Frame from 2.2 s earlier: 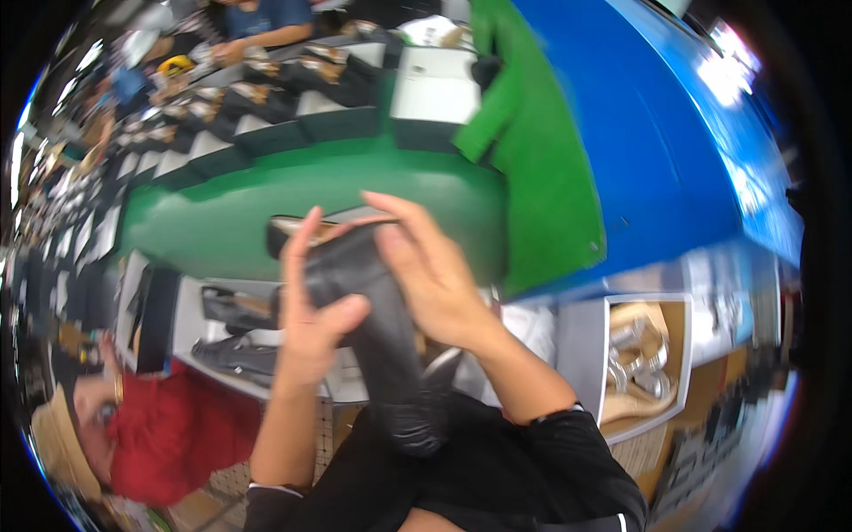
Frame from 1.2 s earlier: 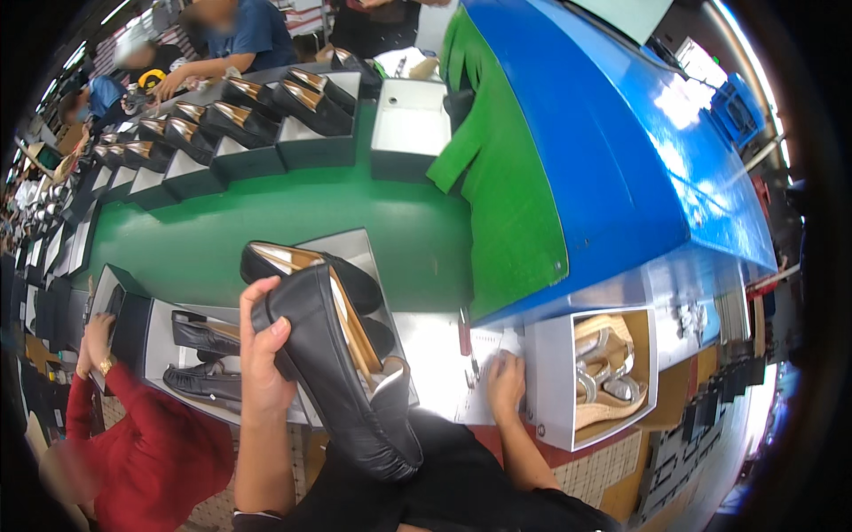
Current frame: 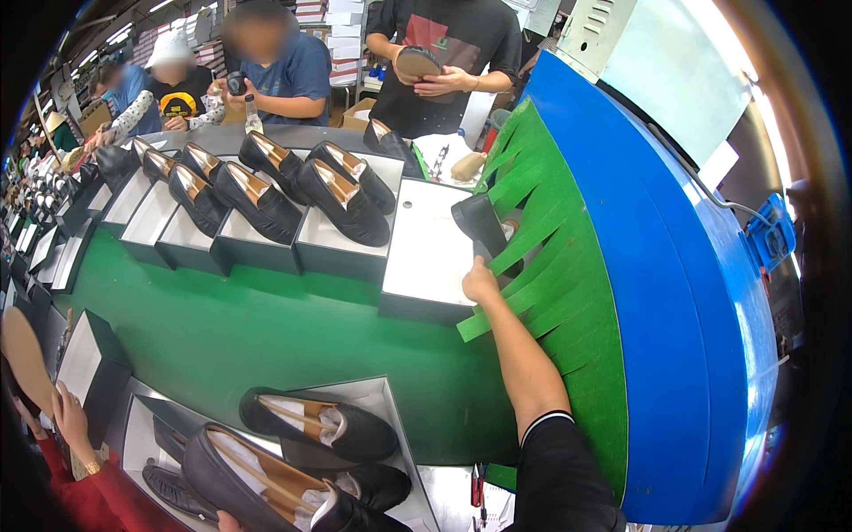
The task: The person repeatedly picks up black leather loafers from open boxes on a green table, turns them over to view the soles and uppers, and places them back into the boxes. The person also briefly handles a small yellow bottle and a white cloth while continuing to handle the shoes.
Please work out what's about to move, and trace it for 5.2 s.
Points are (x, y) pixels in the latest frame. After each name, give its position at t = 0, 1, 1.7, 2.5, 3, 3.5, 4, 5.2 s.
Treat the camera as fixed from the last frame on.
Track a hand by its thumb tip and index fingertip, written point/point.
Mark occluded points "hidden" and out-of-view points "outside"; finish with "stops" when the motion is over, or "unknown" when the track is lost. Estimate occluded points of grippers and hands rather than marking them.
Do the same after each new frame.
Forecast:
black leather loafer: (280, 489) (247, 507) (233, 521) outside outside outside outside outside
small yellowish bottle: (467, 166) (467, 166) (467, 166) (447, 213) (307, 517) (322, 512) outside outside
open shoebox with white interior: (433, 253) (446, 267) stops
left hand: (219, 503)/(236, 476) (213, 524)/(231, 497) (200, 527)/(216, 500) outside/(190, 486) outside outside outside outside
right hand: (467, 273)/(476, 265) (489, 191)/(487, 190) (510, 219)/(513, 213) (456, 257)/(459, 219) outside outside outside outside

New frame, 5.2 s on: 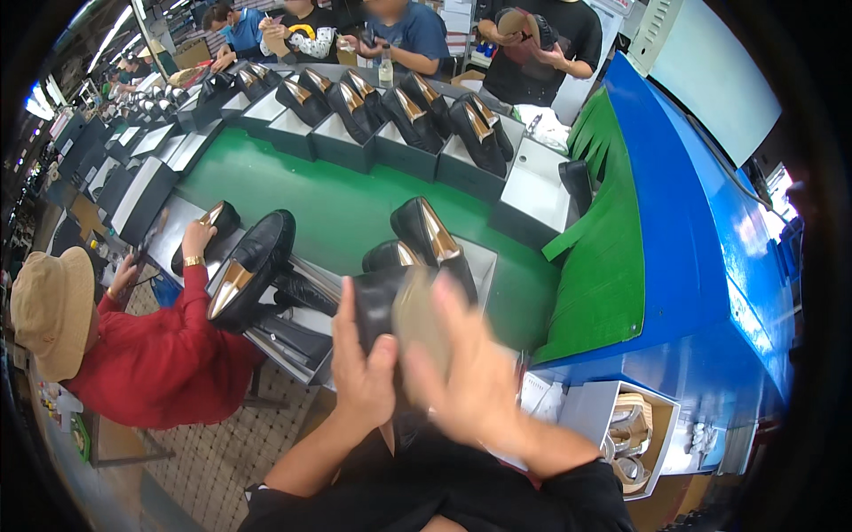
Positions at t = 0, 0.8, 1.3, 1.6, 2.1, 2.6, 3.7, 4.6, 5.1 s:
black leather loafer: (383, 326) (378, 329) (338, 329) (296, 308) (288, 268) (315, 170) hidden hidden hidden
small yellowish bottle: (421, 330) (514, 287) (489, 193) (528, 175) (546, 120) (531, 120) stops
left hand: (397, 343)/(351, 283) (329, 331)/(338, 263) (288, 341)/(291, 279) (272, 306)/(282, 282) (318, 275)/(295, 271) (398, 234)/(334, 197) (421, 361)/(411, 334) (425, 392)/(418, 387) (380, 306)/(385, 295)
right hand: (418, 336)/(455, 258) (544, 284)/(520, 245) (506, 181)/(500, 183) (537, 169)/(529, 176) (538, 125)/(555, 125) (507, 185)/(495, 176) (538, 140)/(531, 142) (455, 323)/(469, 297) (443, 348)/(450, 324)

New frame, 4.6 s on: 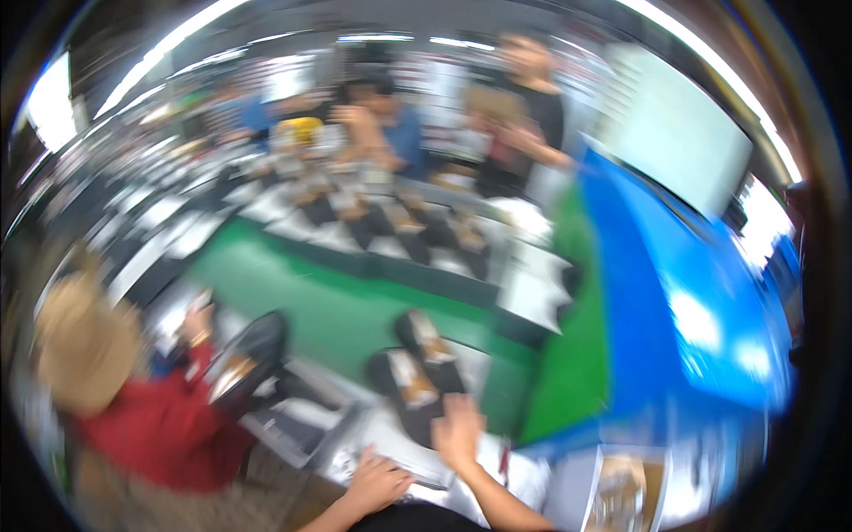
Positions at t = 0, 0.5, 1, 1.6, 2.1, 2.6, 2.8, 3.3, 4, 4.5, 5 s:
black leather loafer: (429, 348) (429, 348) (429, 348) (429, 348) (429, 348) (429, 348) (429, 348) (429, 348) (421, 383) (407, 378) (372, 453)
black leather loafer: (406, 392) (406, 392) (406, 392) (406, 392) (406, 392) (406, 392) (406, 392) (406, 392) (417, 433) (407, 443) (421, 445)
left hand: (412, 482)/(406, 477) (370, 408)/(374, 398) (396, 398)/(390, 375) (391, 416)/(382, 385) (376, 457)/(356, 420) (389, 475)/(372, 442) (388, 470)/(378, 443) (383, 473)/(377, 444) (392, 472)/(384, 441) (370, 441)/(379, 425) (375, 457)/(397, 430)
right hand: (440, 421)/(453, 398) (429, 443)/(435, 422) (432, 455)/(437, 436) (435, 459)/(439, 439) (442, 473)/(452, 451) (453, 436)/(465, 416) (456, 436)/(467, 417) (438, 391)/(440, 378) (423, 417)/(426, 393) (433, 427)/(425, 409) (412, 487)/(385, 483)

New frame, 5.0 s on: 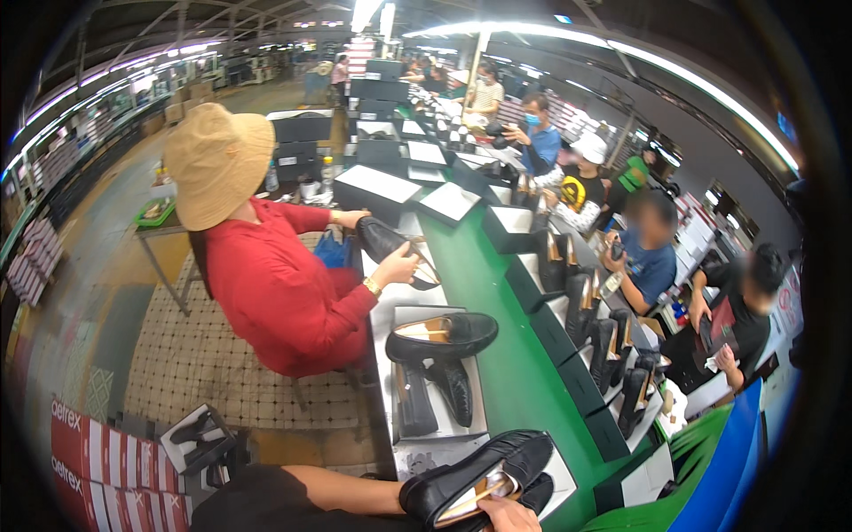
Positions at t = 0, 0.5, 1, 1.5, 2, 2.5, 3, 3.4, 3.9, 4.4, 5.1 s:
black leather loafer: (477, 479) (527, 487) (511, 480) (495, 463) (495, 466) (497, 465) (496, 451) (499, 458) (498, 466) (472, 466) (470, 472)
black leather loafer: (526, 503) (538, 506) (546, 508) (537, 503) (542, 505) (545, 509) (550, 500) (552, 506) (549, 506) (508, 509) (513, 515)
left hand: (484, 484)/(510, 479) (524, 484)/(537, 482) (493, 507)/(500, 462) (470, 502)/(495, 456) (467, 505)/(492, 459) (470, 506)/(490, 453) (471, 490)/(489, 438) (468, 491)/(491, 440) (468, 493)/(492, 441) (452, 474)/(482, 489) (454, 476)/(487, 488)
right hand: (496, 526)/(487, 509) (549, 520)/(535, 507) (524, 529)/(532, 523) outside/(536, 528) outside/(539, 525) outside outside outside outside outside/(489, 519) outside/(483, 522)

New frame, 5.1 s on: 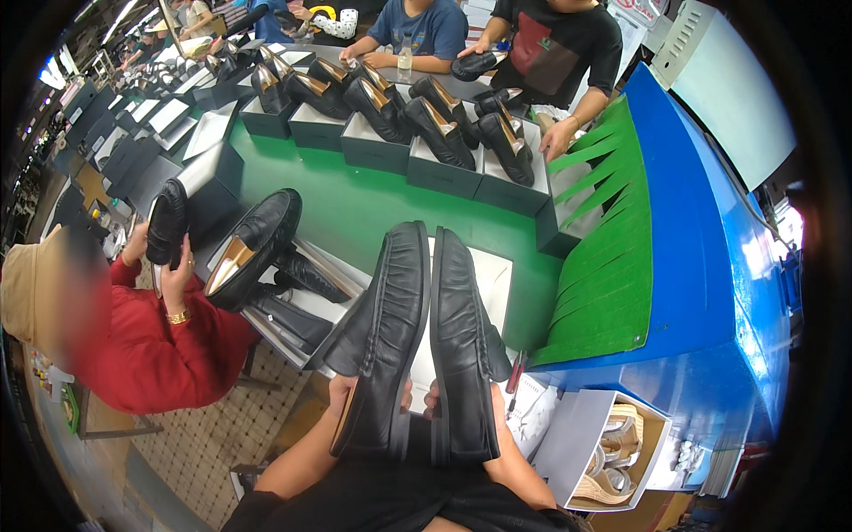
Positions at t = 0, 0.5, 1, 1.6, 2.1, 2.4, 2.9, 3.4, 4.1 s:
black leather loafer: (381, 343) (379, 342) (374, 334) (388, 326) (392, 309) (394, 324) (392, 328) (390, 335) (384, 347)
black leather loafer: (465, 346) (479, 347) (490, 346) (476, 331) (481, 323) (487, 331) (482, 334) (469, 340) (457, 345)
left hand: (351, 374)/(405, 349) (337, 350)/(389, 339) (331, 356)/(356, 329) (380, 379)/(366, 321) (330, 347)/(384, 326) (340, 354)/(396, 343) (353, 365)/(373, 349) (359, 365)/(370, 337) (360, 372)/(361, 338)
right hand: (479, 377)/(437, 381) (495, 365)/(458, 356) (512, 371)/(492, 341) (472, 397)/(488, 340) (525, 360)/(470, 341) (525, 361)/(466, 346) (515, 369)/(495, 347) (506, 356)/(482, 344) (469, 374)/(466, 344)

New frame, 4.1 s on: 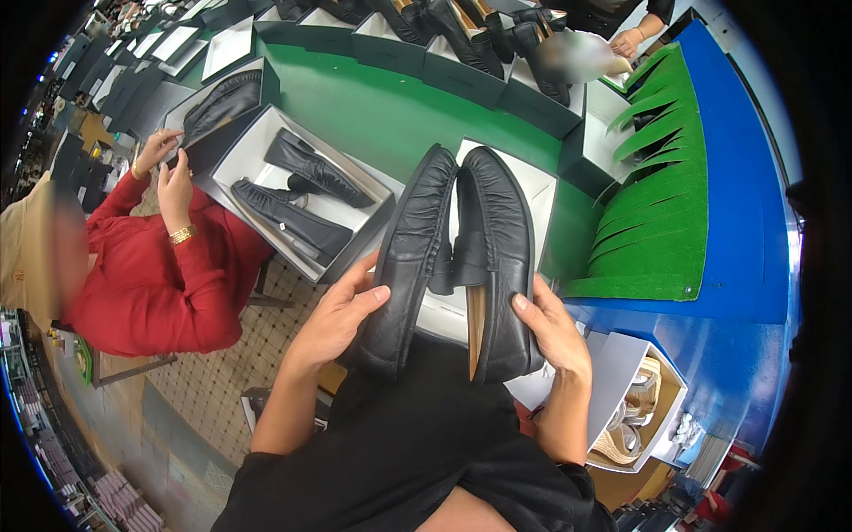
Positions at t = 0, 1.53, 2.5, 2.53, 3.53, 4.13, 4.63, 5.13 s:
black leather loafer: (413, 259) (333, 187) (468, 245) (469, 248) (437, 245) (439, 247) (431, 246) (442, 240)
black leather loafer: (497, 263) (565, 201) (551, 269) (551, 272) (517, 260) (521, 260) (527, 266) (551, 275)
left hand: (385, 288)/(386, 248) (298, 213)/(324, 165) (412, 235)/(471, 225) (412, 236)/(474, 227) (398, 281)/(458, 278) (409, 273)/(460, 295) (390, 258)/(441, 297) (392, 289)/(399, 229)
right hand: (510, 299)/(505, 263) (617, 230)/(579, 190) (588, 273)/(545, 246) (590, 272)/(546, 247) (528, 286)/(480, 264) (531, 304)/(477, 302) (503, 300)/(467, 280) (568, 291)/(548, 259)

